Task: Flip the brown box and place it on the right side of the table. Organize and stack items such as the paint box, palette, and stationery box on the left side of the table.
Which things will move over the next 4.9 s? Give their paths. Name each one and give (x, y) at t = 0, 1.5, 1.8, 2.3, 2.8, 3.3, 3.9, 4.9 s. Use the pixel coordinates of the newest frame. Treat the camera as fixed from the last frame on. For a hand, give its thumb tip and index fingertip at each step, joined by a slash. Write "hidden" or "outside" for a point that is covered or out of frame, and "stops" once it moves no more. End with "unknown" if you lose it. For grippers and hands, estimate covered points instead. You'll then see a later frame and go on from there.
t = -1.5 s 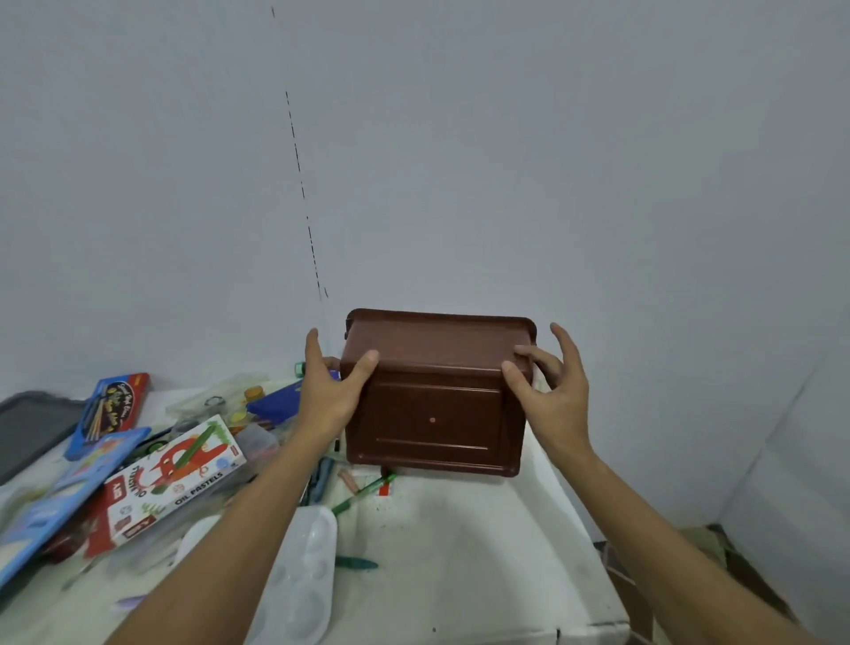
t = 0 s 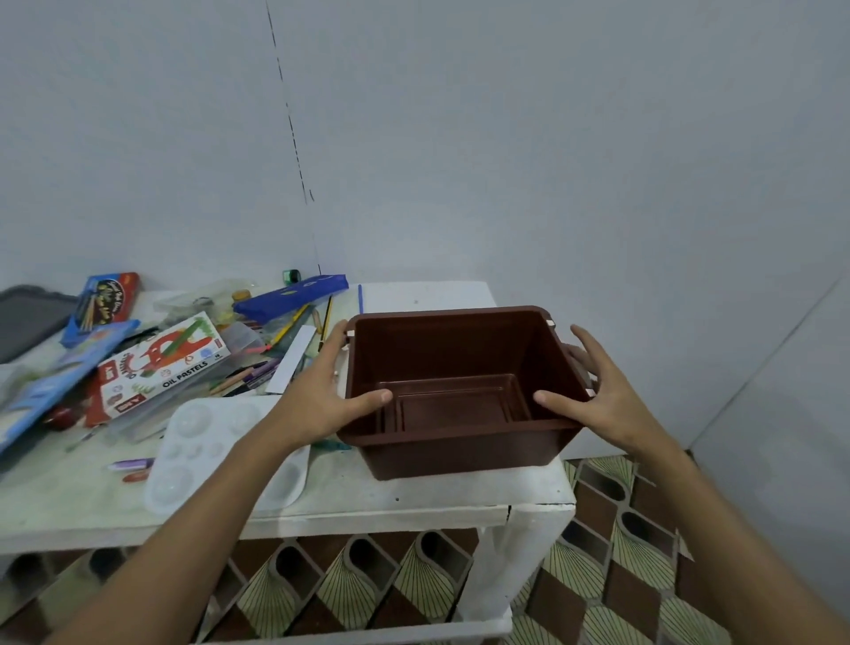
light blue neon carton: (56, 382) (56, 382) (56, 382) (28, 403) outside outside outside outside
blue and red watercolour box: (102, 306) (102, 306) (102, 306) (102, 306) (102, 306) (102, 306) (82, 309) outside
left hand: (395, 388)/(355, 306) outside outside outside outside outside outside outside
right hand: (538, 398)/(568, 324) outside/(2, 349) (11, 359)/(37, 324) (41, 355)/(93, 322) outside/(52, 293) outside/(6, 299) (51, 338)/(107, 298) (37, 356)/(46, 299)

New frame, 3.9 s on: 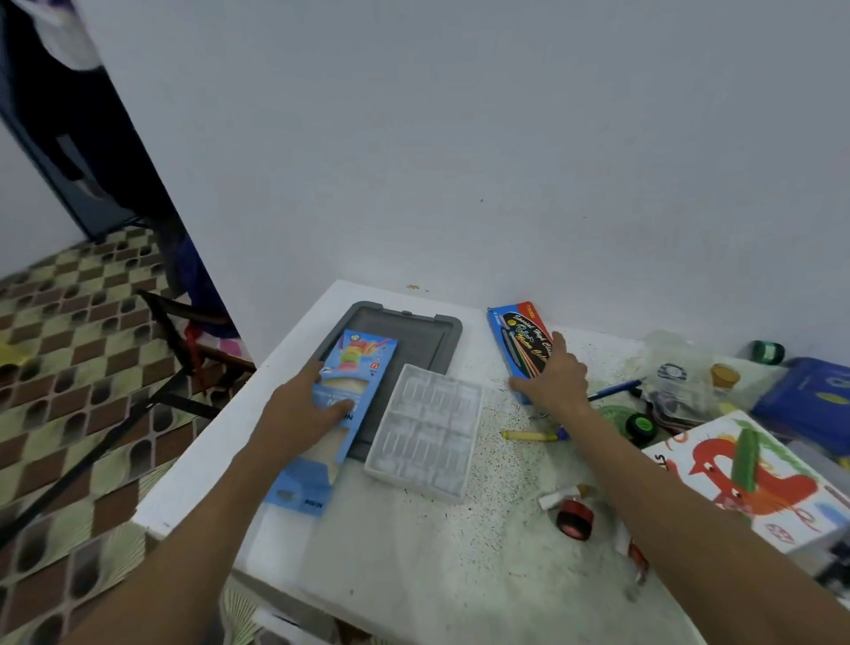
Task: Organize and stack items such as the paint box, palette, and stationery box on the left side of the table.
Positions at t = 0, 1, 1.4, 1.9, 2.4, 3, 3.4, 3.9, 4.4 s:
light blue neon carton: (332, 419) (313, 468) stops
blue and red watercolour box: (525, 346) (464, 358) (478, 361) stops
oil pastels box: (746, 485) (746, 485) (746, 485) (735, 502) (741, 501) (394, 335) (303, 401) (339, 391) (336, 396)
white paint palette: outside outside outside outside outside (566, 390) (463, 345) (437, 301) (395, 312)
left hand: (349, 399)/(326, 369) (416, 422)/(410, 377) (550, 372)/(540, 321) (756, 504)/(696, 411) (754, 512)/(699, 411) (394, 329)/(332, 287) (301, 398)/(262, 378) (340, 379)/(305, 333) (336, 385)/(298, 334)
right hand: (504, 378)/(554, 338) (501, 403)/(499, 328) (648, 400)/(672, 323) outside outside (605, 357)/(642, 324) (492, 324)/(538, 317) (450, 308)/(499, 302) (410, 316)/(448, 282)

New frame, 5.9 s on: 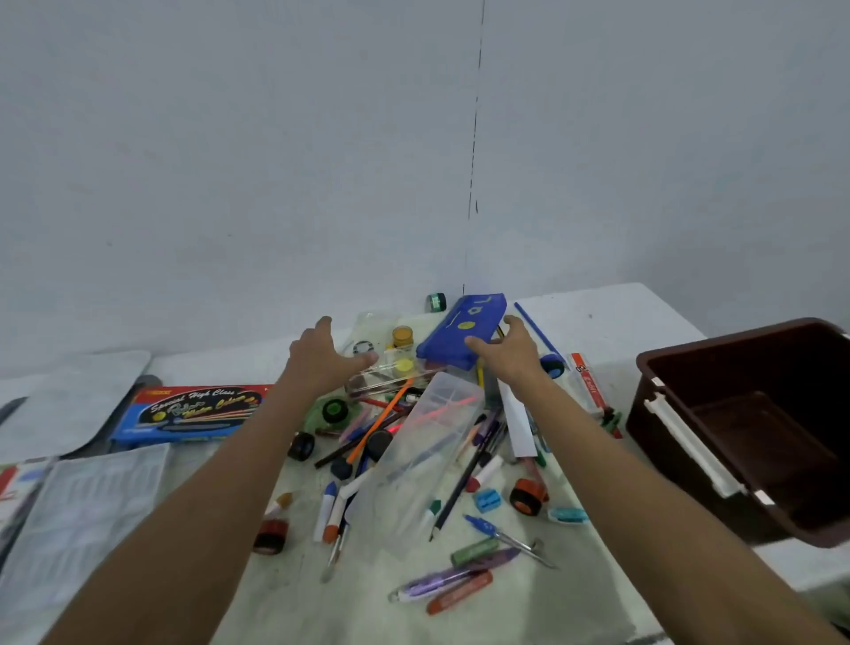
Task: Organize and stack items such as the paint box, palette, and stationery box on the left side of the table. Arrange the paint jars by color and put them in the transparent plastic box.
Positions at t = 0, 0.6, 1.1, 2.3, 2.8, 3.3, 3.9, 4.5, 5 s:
dark blue stationery pouch: (464, 330) (464, 334) (198, 379) (196, 398) stops
small clear plastic cover: (368, 339) (365, 336) (48, 405) outside hidden hidden hidden hidden hidden
transparent plastic box: (414, 459) (414, 459) (414, 459) (414, 459) (404, 468) (421, 447) (376, 457) outside (386, 642)
left hand: (379, 355)/(331, 319) (375, 356)/(334, 319) (55, 449)/outside (26, 485)/outside (365, 492)/(324, 412) (400, 527)/(356, 415) (312, 491)/(233, 434) outside/(174, 644) outside/(259, 601)
right hand: (467, 337)/(498, 318) (473, 339)/(502, 309) (190, 378)/(216, 319) (218, 396)/(241, 356) (439, 402)/(460, 352) (458, 405)/(485, 355) (449, 462)/(452, 398) outside/(447, 555) outside/(490, 546)

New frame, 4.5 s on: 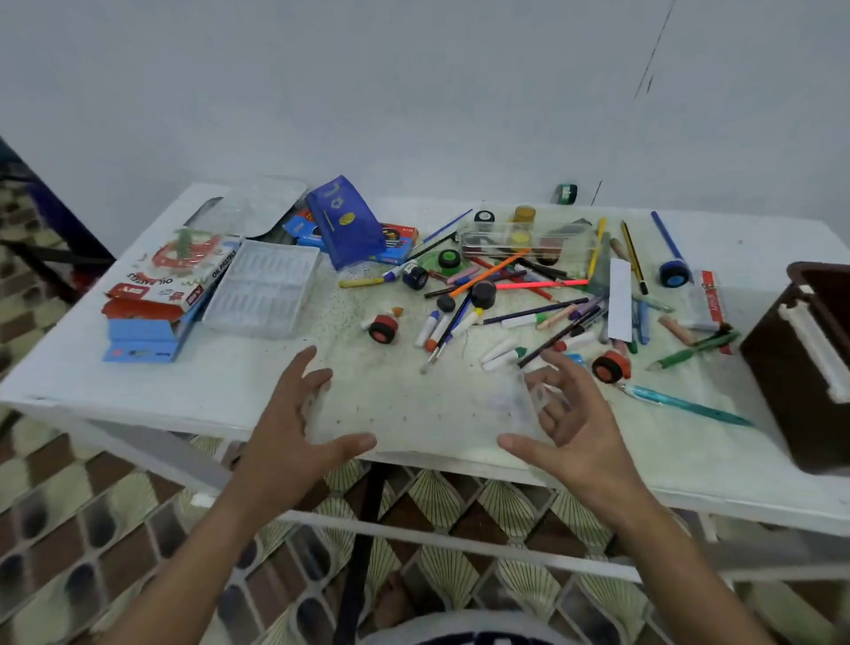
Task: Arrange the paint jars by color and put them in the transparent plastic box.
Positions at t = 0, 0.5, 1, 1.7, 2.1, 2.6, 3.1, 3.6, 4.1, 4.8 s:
transparent plastic box: (425, 410) (459, 419) (467, 393) stops
red paint jar: (382, 328) (382, 328) (382, 328) (394, 324) (388, 363) stops
orange paint jar: (611, 367) (611, 367) (611, 367) (536, 329) (421, 365) stops
dark blue paint jar: (414, 277) (414, 277) (414, 277) (414, 277) (414, 277) (414, 277) (414, 277) (414, 277) (414, 269) (389, 379)
black paint jar: (483, 295) (483, 295) (483, 295) (483, 295) (483, 295) (483, 295) (483, 295) (481, 293) (485, 289) (430, 388)
left hand: (378, 438)/(324, 346) (424, 451)/(378, 350) (396, 345)/(360, 296) (404, 343)/(389, 312) (400, 378)/(396, 348) (400, 376)/(401, 347) (396, 380)/(397, 359) (400, 289)/(396, 268) (417, 280)/(418, 261) (390, 395)/(388, 365)
right hand: (502, 444)/(531, 363) (531, 466)/(567, 377) (588, 386)/(640, 332) (533, 325)/(526, 306) (414, 385)/(416, 351) (415, 387)/(420, 345) (422, 378)/(418, 346) (464, 304)/(472, 286) (476, 299)/(480, 285) (402, 407)/(414, 361)

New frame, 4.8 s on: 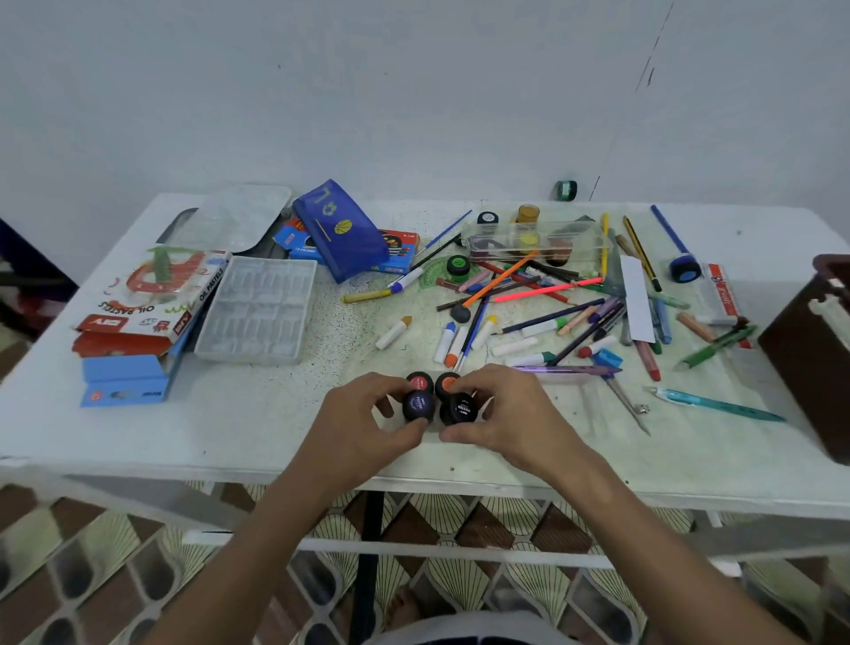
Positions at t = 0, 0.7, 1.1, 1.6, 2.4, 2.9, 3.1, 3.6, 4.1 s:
green paint jar: (457, 266) (457, 266) (457, 266) (457, 266) (450, 250) (467, 355) (482, 377) (480, 387) (482, 388)
ochre yellow paint jar: (527, 214) (527, 214) (527, 214) (529, 212) (528, 206) (503, 358) (512, 385) (505, 394) (511, 390)
left hand: (426, 424)/(419, 390) (421, 426)/(420, 407) (424, 427)/(418, 407) (450, 258)/(437, 246) (456, 260)/(448, 246) (474, 376)/(474, 346) (492, 394)/(484, 375) (491, 402)/(482, 364) (488, 395)/(490, 367)
right hand: (438, 435)/(443, 382) (441, 429)/(449, 397) (442, 427)/(449, 404) (528, 219)/(536, 212) (526, 200)/(529, 191) (502, 370)/(498, 341) (507, 398)/(502, 368) (505, 408)/(502, 359) (505, 397)/(504, 389)

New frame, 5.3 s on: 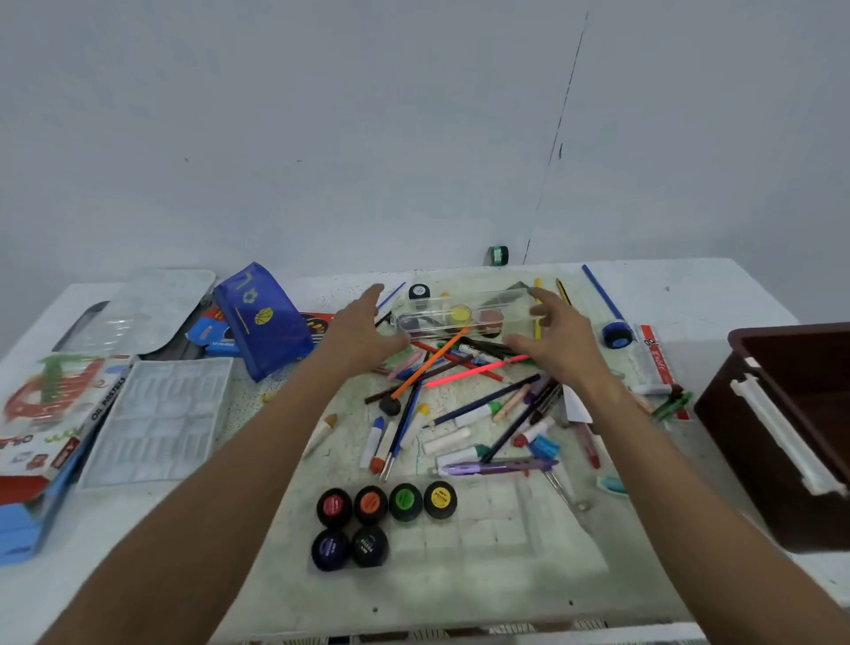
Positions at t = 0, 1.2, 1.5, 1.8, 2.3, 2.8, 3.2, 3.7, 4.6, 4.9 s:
long transparent box lid: (465, 319) (450, 400) stops
purple paint jar: (408, 323) (408, 323) (406, 324) (406, 326) (442, 466) (472, 493) (474, 496) (475, 496) (475, 496) hidden
lemon yellow paint jar: (460, 315) (460, 315) (459, 316) (458, 310) (497, 474) (516, 493) (509, 494) (510, 492) (510, 492) hidden
white paint jar: (418, 294) (418, 294) (418, 294) (418, 294) (418, 294) (418, 294) (418, 294) (418, 294) (422, 345) (404, 495)
brown paint jar: (490, 322) (490, 322) (490, 322) (490, 322) (490, 322) (490, 322) (490, 322) (490, 322) (491, 348) (463, 497)
left hand: (413, 334)/(384, 281) (391, 352)/(369, 296) (419, 335)/(400, 305) (417, 337)/(406, 319) (456, 495)/(449, 455) (488, 514)/(483, 477) (488, 512)/(478, 471) (433, 340)/(426, 325) (434, 361)/(429, 338) (415, 524)/(410, 481)
right hand: (503, 336)/(526, 288) (479, 350)/(491, 303) (452, 319)/(463, 284) (451, 315)/(455, 300) (486, 498)/(491, 460) (502, 509)/(496, 474) (498, 514)/(495, 464) (496, 363)/(504, 333) (493, 372)/(484, 342) (458, 529)/(441, 477)

